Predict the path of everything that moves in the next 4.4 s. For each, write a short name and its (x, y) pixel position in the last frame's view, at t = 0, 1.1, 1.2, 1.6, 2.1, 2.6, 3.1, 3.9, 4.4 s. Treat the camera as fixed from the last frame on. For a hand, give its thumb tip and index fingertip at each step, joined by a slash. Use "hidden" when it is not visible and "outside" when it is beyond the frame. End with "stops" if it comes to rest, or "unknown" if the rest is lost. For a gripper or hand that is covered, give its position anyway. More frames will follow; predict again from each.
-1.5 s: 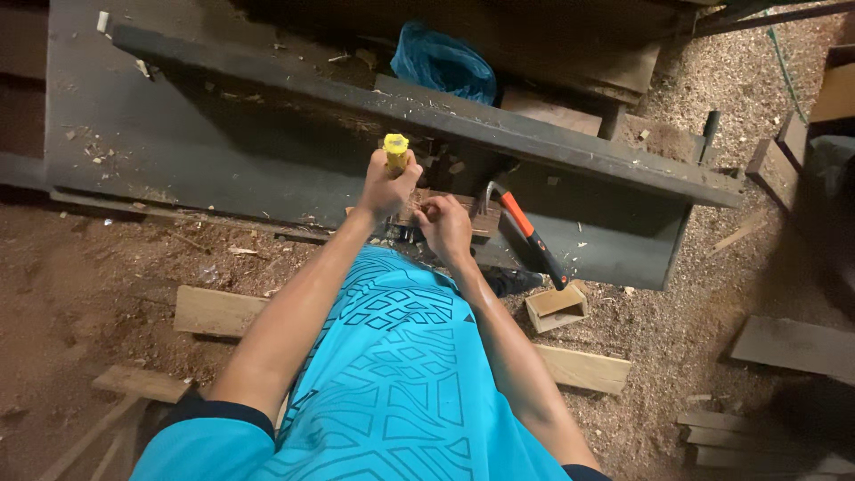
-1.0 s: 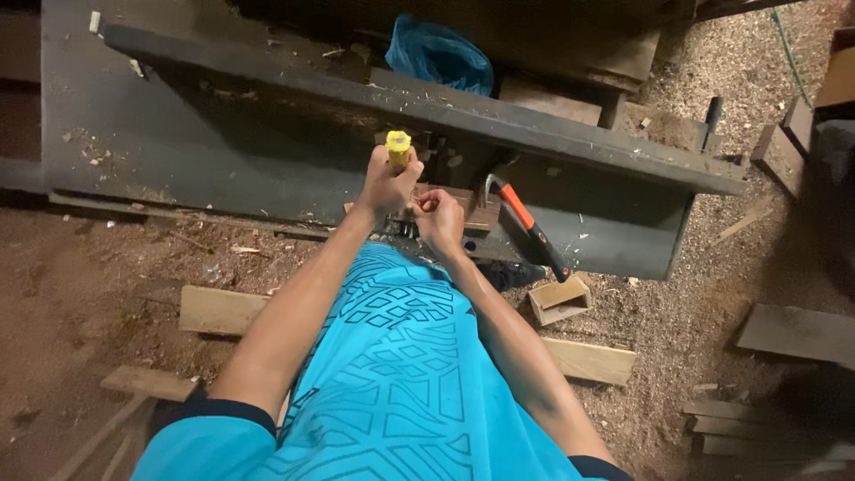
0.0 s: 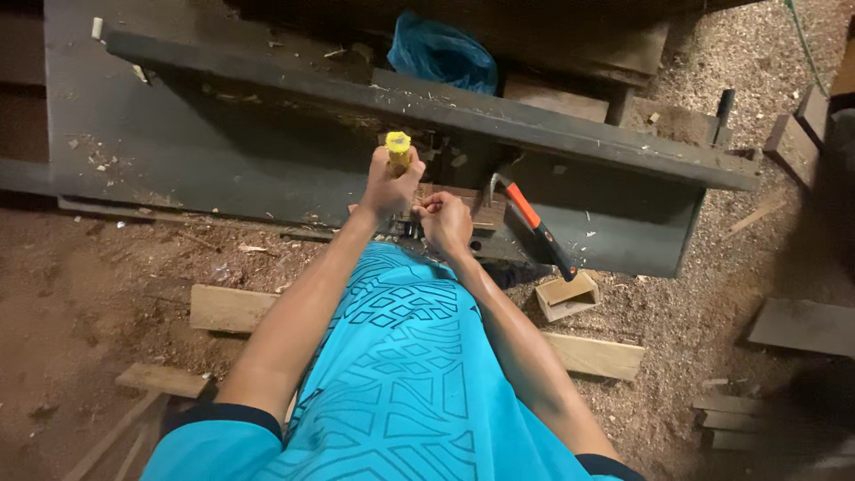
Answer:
yellow-handled chisel: (398, 156) (399, 160) (400, 163) (399, 162) (404, 164) (411, 170) (422, 176) (453, 167) (470, 209)
claw hammer with orange and black handle: (532, 218) (532, 218) (532, 218) (532, 218) (532, 218) (532, 218) (532, 218) (526, 220) (562, 217)
left hand: (421, 163)/(415, 176) (421, 167)/(415, 179) (421, 169)/(414, 181) (422, 171)/(415, 183) (426, 171)/(419, 182) (430, 175)/(422, 184) (439, 183)/(432, 188) (470, 172)/(457, 178) (489, 217)/(481, 208)
right hand: (417, 209)/(427, 208) (417, 200)/(426, 197) (419, 196)/(429, 192) (425, 195)/(430, 189) (435, 198)/(426, 195) (430, 190)/(423, 183) (437, 196)/(436, 190) (510, 213)/(511, 196) (546, 211)/(537, 206)

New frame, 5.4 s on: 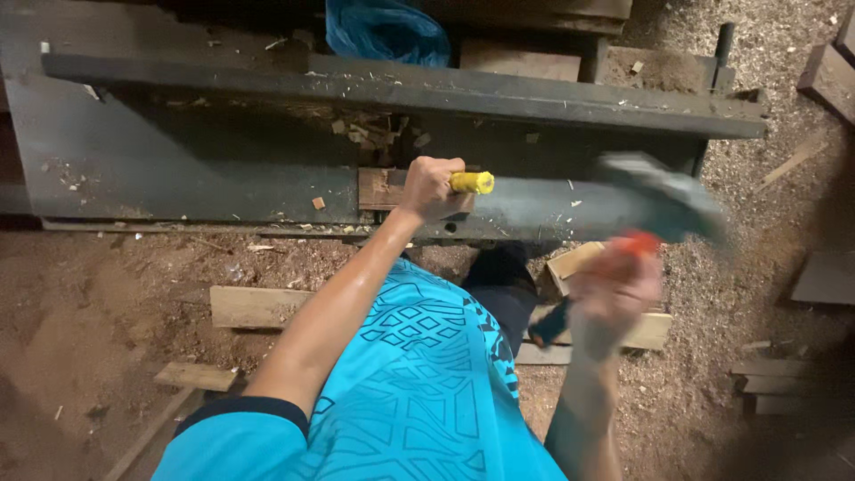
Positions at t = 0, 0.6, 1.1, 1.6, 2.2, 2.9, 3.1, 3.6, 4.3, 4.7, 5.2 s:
claw hammer with orange and black handle: (628, 254) (559, 250) (538, 245) (611, 256) (527, 244) (619, 269) (579, 252) (660, 271) (602, 264) (606, 263) (651, 272)
right hand: (578, 246)/(576, 241) (542, 246)/(537, 239) (570, 242)/(557, 252) (599, 234)/(589, 242) (529, 225)/(524, 223) (623, 254)/(622, 234) (564, 232)/(556, 238) (622, 250)/(614, 252) (588, 241)/(585, 232) (584, 249)/(579, 247) (597, 262)/(620, 259)

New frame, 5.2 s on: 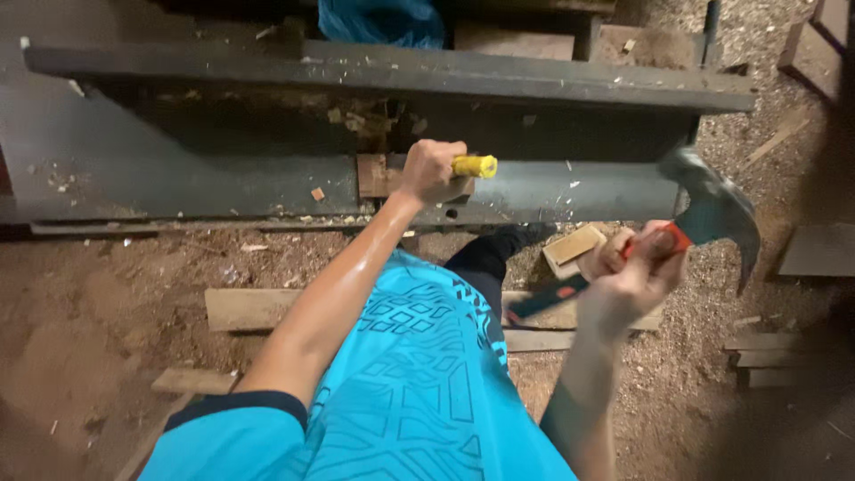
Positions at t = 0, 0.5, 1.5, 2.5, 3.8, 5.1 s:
yellow-handled chisel: (454, 164) (452, 172) (451, 179) (460, 169) (464, 182) (461, 174)
claw hammer with orange and black handle: (657, 244) (540, 233) (597, 243) (589, 235) (551, 233) (590, 236)
right hand: (600, 242)/(623, 237) (549, 227)/(549, 220) (589, 232)/(576, 233) (596, 227)/(582, 228) (570, 222)/(554, 236) (599, 220)/(583, 236)

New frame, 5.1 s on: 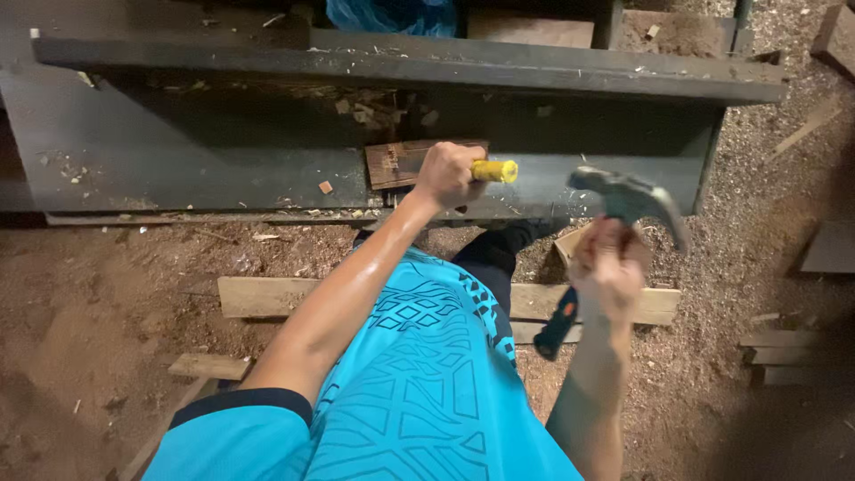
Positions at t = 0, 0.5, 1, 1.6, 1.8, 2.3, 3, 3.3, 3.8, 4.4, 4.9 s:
yellow-handled chisel: (473, 170) (472, 161) (464, 165) (462, 169) (465, 172) (462, 170) (459, 168) (453, 171) (443, 170) (438, 167) (436, 167)
claw hammer with orange and black handle: (608, 240) (636, 241) (589, 223) (564, 229) (589, 238) (580, 239) (569, 251) (556, 247) (523, 228) (520, 236) (526, 218)
left hand: (487, 176)/(476, 173) (483, 171)/(474, 167) (483, 171)/(472, 171) (475, 176)/(465, 173) (476, 178)/(466, 174) (478, 183)/(473, 175) (481, 181)/(464, 176) (474, 176)/(456, 172) (463, 174)/(449, 176) (457, 167)/(444, 170) (454, 169)/(441, 171)
right hand: (618, 224)/(600, 240) (610, 231)/(590, 228) (590, 213)/(567, 220) (571, 225)/(551, 242) (611, 217)/(573, 222) (578, 221)/(555, 227) (601, 254)/(584, 252) (550, 213)/(541, 216) (535, 217)/(529, 222) (511, 219)/(502, 214) (512, 204)/(503, 218)

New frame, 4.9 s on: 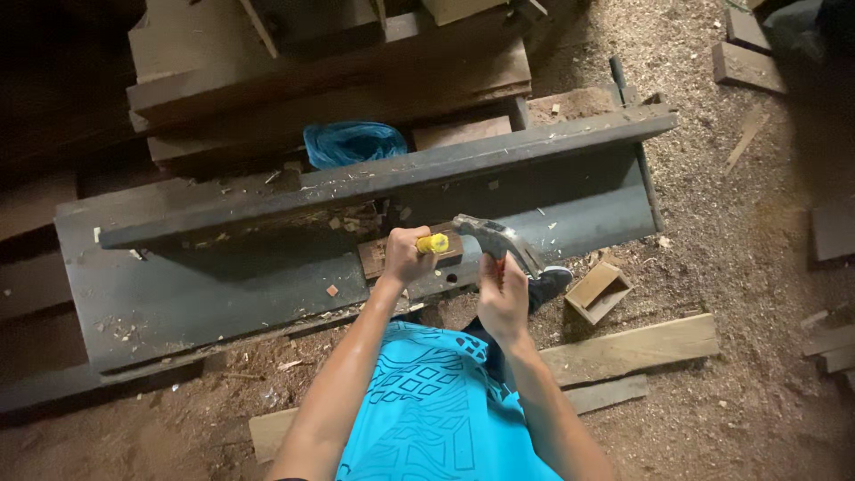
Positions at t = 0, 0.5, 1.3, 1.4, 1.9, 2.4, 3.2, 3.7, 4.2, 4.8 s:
claw hammer with orange and black handle: (500, 265) (497, 262) (492, 262) (492, 261) (511, 266) (517, 264) (528, 277) (485, 269) (534, 261) (490, 265)
right hand: (484, 256)/(482, 269) (482, 254)/(479, 266) (477, 256)/(473, 275) (477, 254)/(473, 273) (494, 265)/(490, 273) (498, 258)/(499, 279) (507, 260)/(503, 271) (480, 275)/(475, 284) (515, 250)/(508, 256) (482, 264)/(483, 282)

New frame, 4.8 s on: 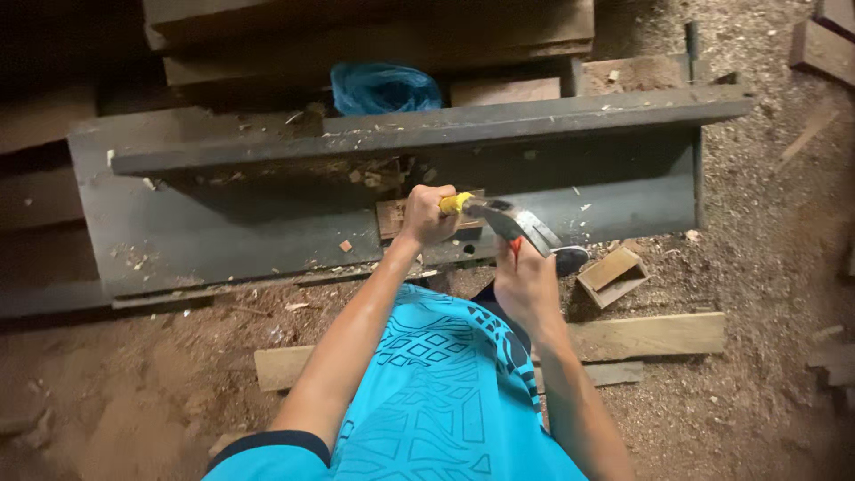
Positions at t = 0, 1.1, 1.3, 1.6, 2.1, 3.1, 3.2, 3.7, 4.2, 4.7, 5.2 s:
claw hammer with orange and black handle: (517, 246) (555, 237) (513, 232) (510, 231) (561, 239) (492, 240) (493, 239) (492, 235) (490, 237) (496, 239) (503, 245)
right hand: (509, 244)/(507, 262) (529, 223)/(526, 214) (511, 235)/(502, 228) (505, 236)/(500, 243) (528, 227)/(523, 240) (473, 227)/(473, 241) (478, 229)/(476, 233) (476, 232)/(476, 243) (476, 231)/(472, 240) (479, 236)/(475, 242) (483, 234)/(478, 238)

